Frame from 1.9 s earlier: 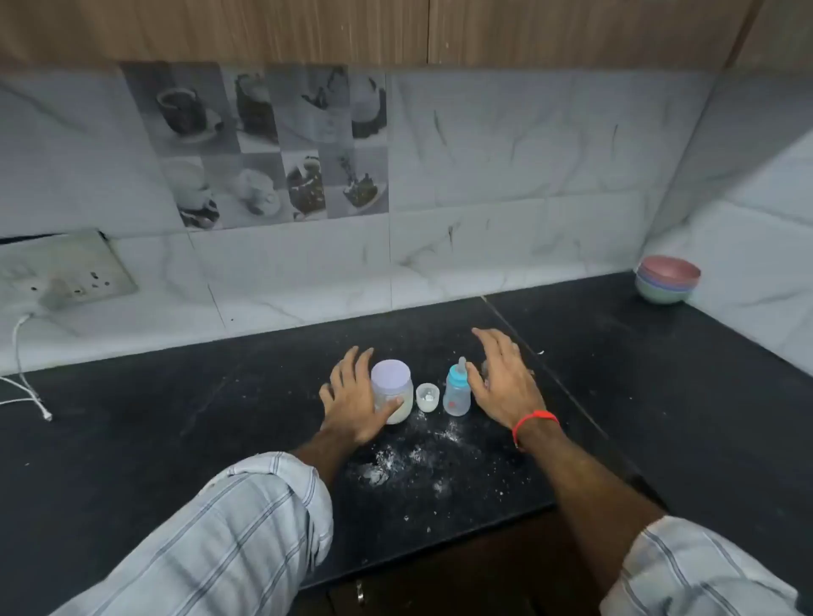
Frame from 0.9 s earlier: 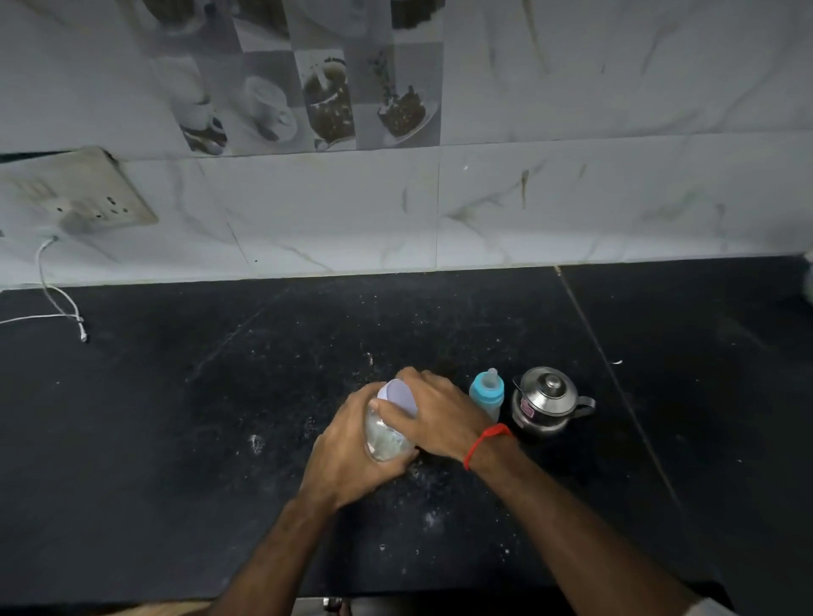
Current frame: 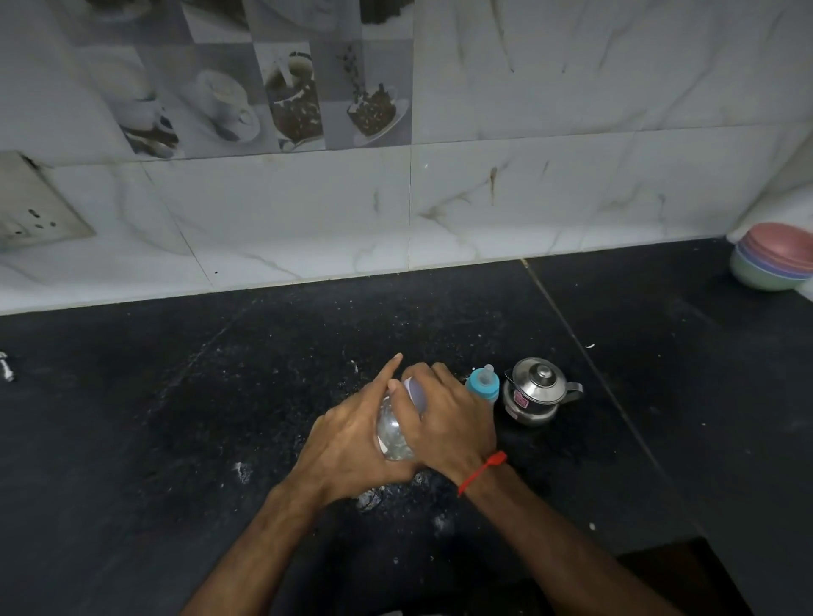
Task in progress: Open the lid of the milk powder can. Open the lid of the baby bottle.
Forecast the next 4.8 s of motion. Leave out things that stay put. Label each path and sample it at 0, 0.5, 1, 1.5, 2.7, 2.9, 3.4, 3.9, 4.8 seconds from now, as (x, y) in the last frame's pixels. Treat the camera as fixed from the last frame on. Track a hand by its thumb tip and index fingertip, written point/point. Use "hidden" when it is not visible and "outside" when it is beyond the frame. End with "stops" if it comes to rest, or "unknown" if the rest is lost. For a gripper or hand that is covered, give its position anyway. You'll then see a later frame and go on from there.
clear milk powder jar: (395, 432) (384, 445) (373, 438) (361, 442) (330, 447) stops
lavender jar lid: (414, 395) (402, 416) (394, 404) (412, 422) (425, 477) stops
clear baby bottle: (480, 407) (480, 407) (480, 407) (480, 407) (480, 407) (476, 407) (431, 467) (398, 478) (269, 480)
blue bottle cap with nipple: (483, 382) (483, 382) (483, 382) (483, 382) (483, 382) (490, 386) (455, 434) (416, 450) (465, 460)
small pale green scoop spoon: hidden hidden hidden (376, 431) (338, 426) stops
left hand: (421, 464)/(395, 348) (419, 477)/(413, 376) (410, 482)/(352, 344) (395, 500)/(349, 382) (445, 463)/(431, 416) (457, 465)/(448, 416) (456, 474)/(432, 445) (435, 494)/(418, 458) (310, 482)/(270, 456)
right hand: (396, 382)/(405, 385) (380, 404)/(385, 395) (382, 424)/(369, 349) (399, 463)/(392, 393) (466, 396)/(488, 352) (478, 402)/(490, 373) (420, 435)/(453, 431) (422, 470)/(405, 393) (460, 482)/(451, 426)

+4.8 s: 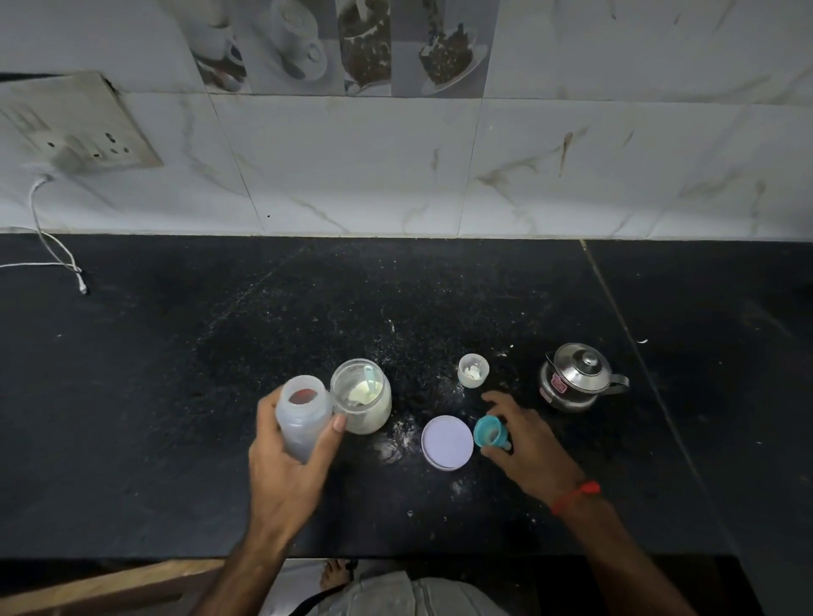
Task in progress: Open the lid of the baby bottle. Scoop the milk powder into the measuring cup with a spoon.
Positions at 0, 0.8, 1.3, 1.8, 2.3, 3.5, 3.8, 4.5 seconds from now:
clear baby bottle: (304, 417) (313, 420) (332, 433) (348, 440) (358, 431) (309, 416) (314, 421) (316, 431)
small pale green scoop spoon: (370, 378) hidden hidden hidden hidden (376, 376) (376, 376) (491, 338)
left hand: (342, 425)/(306, 394) (340, 422)/(315, 392) (358, 440)/(345, 404) (373, 446)/(358, 405) (379, 438)/(361, 393) (341, 425)/(312, 396) (343, 433)/(311, 404) (473, 421)/(453, 361)
right hand: (484, 453)/(482, 398) (371, 371)/(367, 367) (369, 379)/(363, 371) (361, 372)/(363, 367) (367, 385)/(382, 384) (397, 363)/(399, 375) (397, 367)/(398, 378) (511, 346)/(504, 355)

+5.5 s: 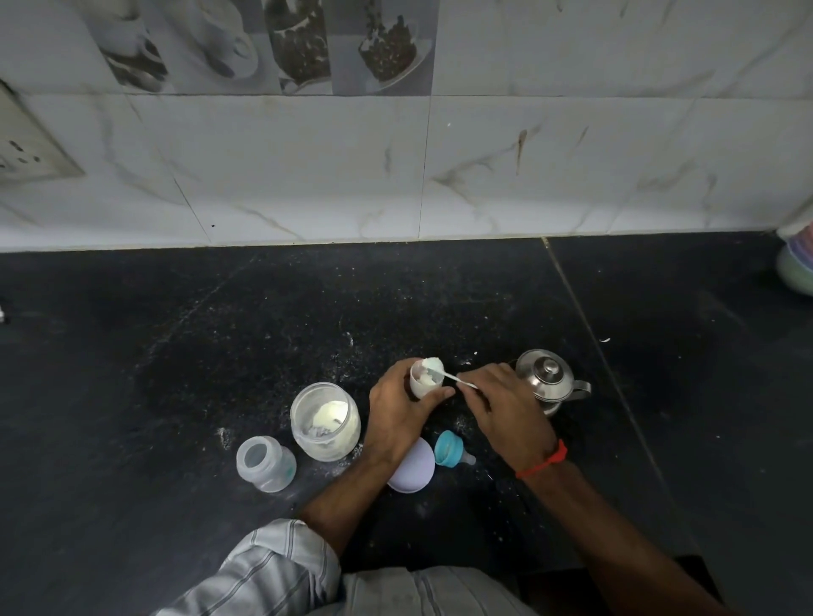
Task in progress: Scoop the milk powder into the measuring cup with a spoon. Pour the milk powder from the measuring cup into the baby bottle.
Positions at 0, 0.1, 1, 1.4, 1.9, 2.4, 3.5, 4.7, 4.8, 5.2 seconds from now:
clear baby bottle: (266, 464) (266, 464) (266, 464) (266, 464) (266, 464) (266, 464) (354, 365) (456, 370) (457, 371) (463, 369)
small clear measuring cup: (426, 380) (426, 379) (418, 387) (257, 429) (145, 497) (211, 458) (437, 332) (489, 321) (487, 322) (495, 317)
small pale green scoop spoon: (443, 372) (443, 370) (438, 378) (343, 395) (332, 417) stops
left hand: (450, 390)/(425, 366) (451, 390)/(426, 365) (443, 399)/(418, 366) (300, 445)/(260, 402) (192, 500)/(156, 464) (208, 473)/(217, 402) (379, 389)/(353, 331) (480, 396)/(457, 328) (482, 398)/(457, 328) (486, 401)/(463, 325)
right hand: (465, 386)/(462, 377) (465, 386)/(462, 378) (466, 395)/(459, 381) (367, 390)/(381, 389) (304, 403)/(312, 385) (231, 485)/(239, 428) (439, 365)/(451, 301) (525, 325)/(472, 303) (525, 329)/(469, 306) (528, 323)/(476, 301)

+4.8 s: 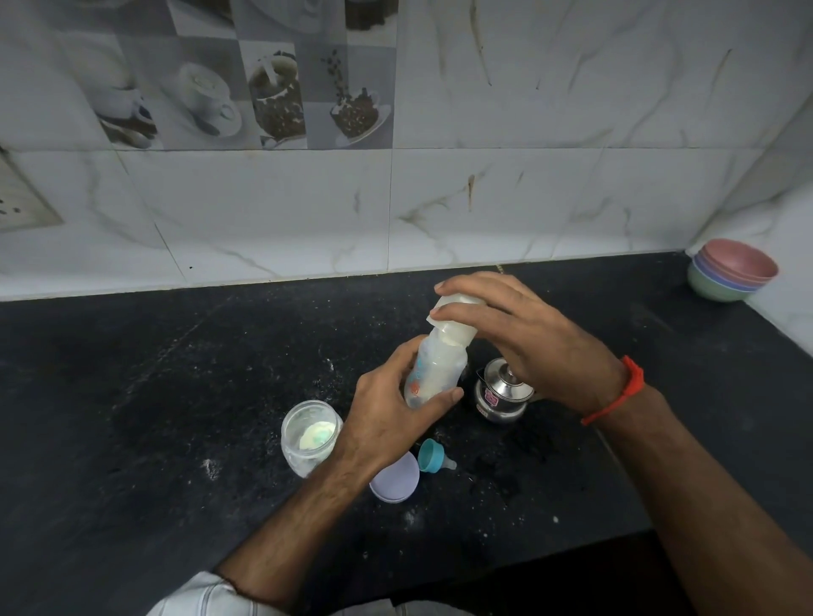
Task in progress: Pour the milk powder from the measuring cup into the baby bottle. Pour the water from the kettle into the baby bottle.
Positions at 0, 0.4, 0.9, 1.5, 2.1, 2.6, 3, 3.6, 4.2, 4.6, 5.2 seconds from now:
clear baby bottle: (434, 370) (440, 368) (442, 371) (442, 369) (440, 374) (428, 377) (333, 360) (189, 415) (391, 356) (449, 382) (460, 390)
small clear measuring cup: (456, 318) (461, 312) (459, 321) (463, 317) (465, 322) (473, 323) (404, 467) (339, 518) (353, 514) stops
small steel kettle: (504, 391) (504, 391) (504, 391) (504, 391) (504, 391) (504, 391) (504, 391) (504, 391) (504, 391) (508, 389) (561, 359)
left hand: (457, 391)/(431, 334) (461, 393)/(436, 332) (465, 392)/(440, 334) (463, 390)/(441, 334) (462, 395)/(439, 338) (449, 400)/(428, 345) (359, 381)/(330, 337) (220, 426)/(178, 382) (414, 376)/(385, 326) (466, 402)/(449, 353) (475, 412)/(461, 364)
right hand: (486, 328)/(440, 311) (489, 322)/(446, 305) (493, 323)/(444, 313) (492, 322)/(450, 314) (501, 325)/(451, 319) (484, 347)/(467, 296) (396, 494)/(401, 442) (335, 550)/(331, 486) (543, 377)/(562, 372) (529, 388)/(534, 397) (589, 328)/(592, 345)

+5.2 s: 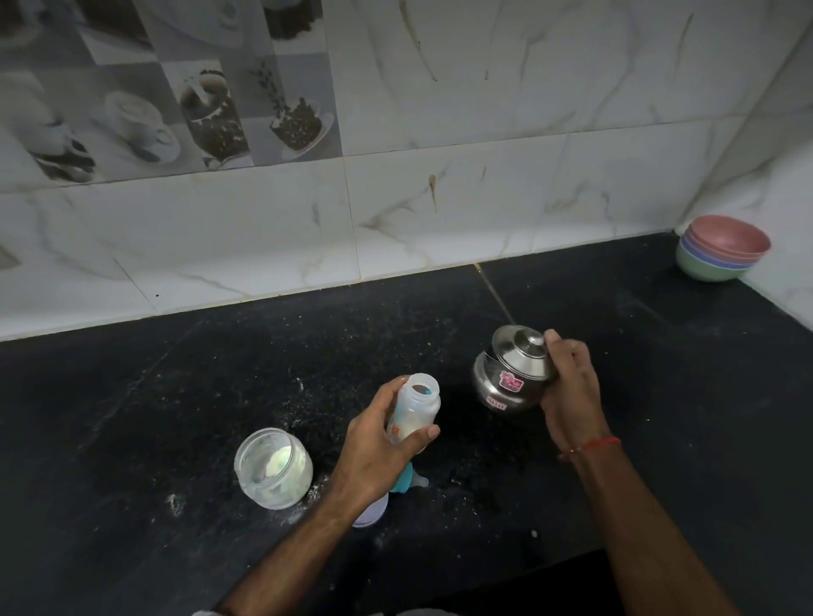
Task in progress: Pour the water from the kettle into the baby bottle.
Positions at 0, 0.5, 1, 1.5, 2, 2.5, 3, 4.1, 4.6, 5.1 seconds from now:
clear baby bottle: (414, 408) (440, 432) (439, 439) (439, 441) (430, 441) stops
small steel kettle: (513, 368) (495, 386) (475, 394) (465, 395) (460, 389) (460, 382) (459, 378) (456, 377) (452, 372) (451, 367)
left hand: (432, 429)/(415, 379) (463, 457)/(446, 399) (462, 464)/(445, 404) (461, 463)/(445, 404) (452, 463)/(434, 409) stops
right hand: (547, 331)/(552, 349) (493, 364)/(515, 347) (464, 369)/(483, 356) (452, 369)/(467, 358) (447, 366)/(461, 353) (444, 365)/(458, 348) (442, 366)/(457, 349) (438, 377)/(455, 359) (436, 376)/(449, 354) (437, 374)/(446, 354)

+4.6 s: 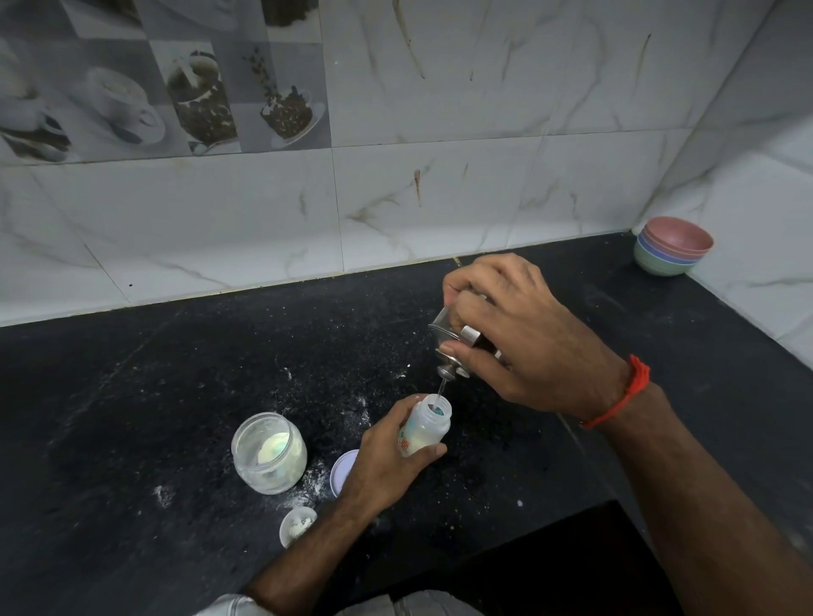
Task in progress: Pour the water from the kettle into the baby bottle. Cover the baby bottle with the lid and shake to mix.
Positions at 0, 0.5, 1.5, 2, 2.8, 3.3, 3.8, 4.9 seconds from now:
clear baby bottle: (424, 424) (425, 422) (426, 425) (427, 422) (429, 411) (394, 423) (335, 403) (340, 431)
blue bottle cap with nipple: hidden hidden hidden hidden hidden hidden (397, 455) (370, 417)
small steel kettle: (464, 340) (462, 336) (459, 336) (457, 333) (460, 349) (481, 390) (475, 410) (465, 397)
left hand: (443, 446)/(429, 396) (443, 443)/(430, 394) (444, 447)/(429, 397) (445, 444)/(430, 393) (451, 434)/(436, 380) (413, 442)/(393, 394) (356, 422)/(328, 384) (367, 454)/(340, 402)
right hand: (446, 346)/(458, 326) (448, 344)/(454, 326) (445, 355)/(454, 339) (445, 355)/(451, 338) (448, 351)/(463, 342) (497, 364)/(512, 377) (502, 388)/(509, 388) (371, 444)/(368, 395)

